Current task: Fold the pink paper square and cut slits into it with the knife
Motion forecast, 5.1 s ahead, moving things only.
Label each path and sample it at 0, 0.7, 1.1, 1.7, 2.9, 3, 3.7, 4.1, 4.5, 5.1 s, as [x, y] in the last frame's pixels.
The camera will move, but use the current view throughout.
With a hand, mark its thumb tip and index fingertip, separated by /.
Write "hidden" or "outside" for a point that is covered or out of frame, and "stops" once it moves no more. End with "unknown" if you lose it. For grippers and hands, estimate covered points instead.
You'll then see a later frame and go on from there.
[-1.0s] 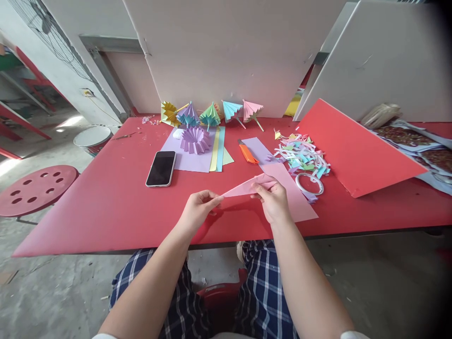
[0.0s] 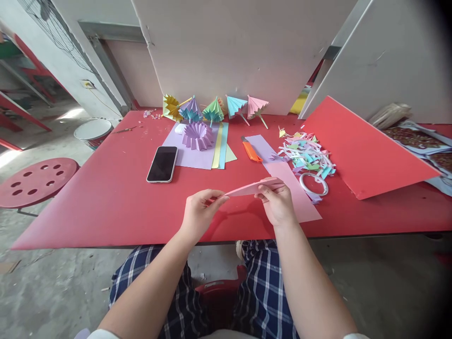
folded pink paper: [251, 188] [252, 199] [249, 205] [240, 207] [256, 205] [259, 206] [232, 202] stops
orange utility knife: [251, 151] [251, 151] [251, 151] [251, 151] [251, 151] [251, 151] [249, 144] [264, 196] [256, 211] [254, 211]
left hand: [226, 197]/[225, 200] [223, 204]/[219, 216] [254, 249]/[240, 213] [242, 238]/[233, 209] [264, 251]/[260, 207] [264, 250]/[261, 208] [250, 245]/[237, 210] [254, 254]/[238, 208] [252, 250]/[238, 210] [252, 248]/[237, 210]
right hand: [258, 185]/[261, 183] [261, 196]/[262, 187] [254, 202]/[252, 194] [246, 206]/[240, 202] [261, 209]/[257, 199] [268, 202]/[264, 194] [252, 148]/[250, 143] [263, 199]/[256, 191] [260, 213]/[251, 207] [260, 213]/[251, 208]

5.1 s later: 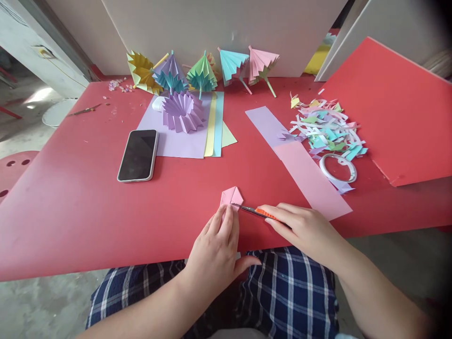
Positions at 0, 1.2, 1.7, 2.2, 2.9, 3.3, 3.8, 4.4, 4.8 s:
left hand: [261, 265]/[240, 213] [257, 253]/[238, 211] [257, 249]/[238, 211] [253, 246]/[238, 210] stops
right hand: [271, 218]/[257, 209] [281, 223]/[268, 213] [274, 219]/[262, 210] [271, 218]/[260, 209] [270, 218]/[260, 209] [270, 218]/[261, 208] [276, 220]/[265, 210] [279, 220]/[267, 210] [270, 217]/[260, 208]

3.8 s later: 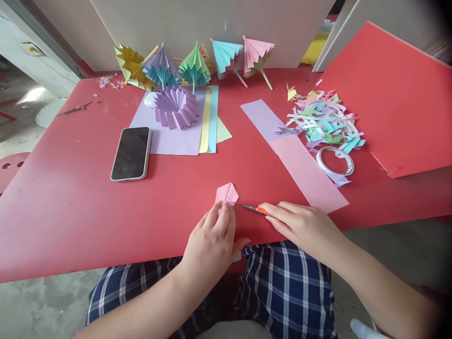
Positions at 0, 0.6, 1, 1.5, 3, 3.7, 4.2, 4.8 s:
left hand: [247, 237]/[234, 207] [247, 237]/[234, 207] [247, 239]/[234, 206] [248, 236]/[233, 206] [252, 244]/[234, 207] [252, 244]/[234, 208] [252, 245]/[234, 207] [258, 251]/[235, 207]

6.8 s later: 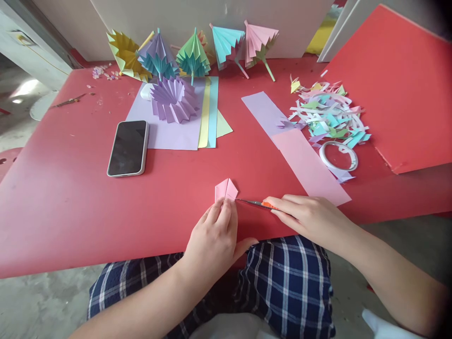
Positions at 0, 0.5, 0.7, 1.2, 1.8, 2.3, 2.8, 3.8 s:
orange utility knife: [266, 205] [271, 206] [264, 205] [256, 203] [257, 202] [262, 204] [266, 205] [260, 203]
right hand: [278, 210]/[266, 202] [281, 211]/[269, 202] [274, 209]/[262, 200] [265, 207]/[255, 198] [266, 205]/[257, 199] [271, 207]/[262, 201] [275, 209]/[265, 201] [269, 206]/[259, 199]

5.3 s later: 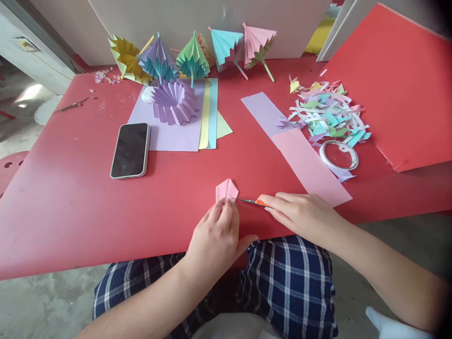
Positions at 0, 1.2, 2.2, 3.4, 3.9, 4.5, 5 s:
orange utility knife: [260, 203] [267, 206] [258, 203] [263, 204] [269, 207] [259, 204] [258, 202]
left hand: [257, 236]/[238, 203] [255, 235]/[236, 202] [257, 237]/[238, 204] [254, 234]/[240, 205] [252, 232]/[240, 205] [251, 232]/[238, 205] [250, 229]/[239, 204]
right hand: [269, 206]/[261, 200] [277, 210]/[268, 204] [266, 206]/[257, 200] [274, 209]/[263, 202] [280, 212]/[269, 203] [268, 210]/[260, 200] [268, 207]/[259, 200]

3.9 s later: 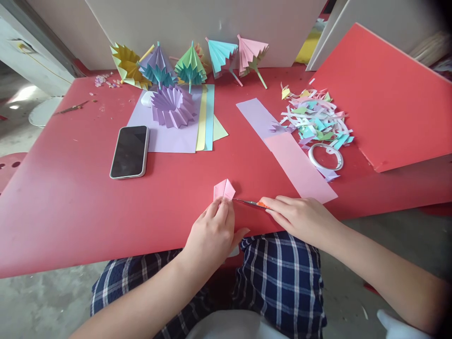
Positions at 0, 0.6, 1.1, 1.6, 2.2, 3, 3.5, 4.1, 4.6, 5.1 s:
orange utility knife: [261, 205] [252, 202] [251, 201] [253, 202] [263, 205] [253, 204] [251, 202] [251, 200] [252, 201] [257, 204]
left hand: [245, 228]/[234, 203] [245, 228]/[233, 203] [243, 225]/[233, 202] [241, 225]/[232, 204] [241, 225]/[233, 204] [238, 226]/[233, 203] [239, 226]/[232, 207] [241, 225]/[232, 210] [240, 221]/[231, 211] [236, 219]/[231, 213]
right hand: [271, 209]/[262, 201] [260, 207]/[253, 199] [260, 205]/[252, 199] [262, 207]/[254, 200] [272, 210]/[264, 202] [255, 212]/[254, 201] [254, 209]/[254, 200] [255, 205]/[259, 202] [257, 205]/[261, 202] [263, 207]/[266, 204]

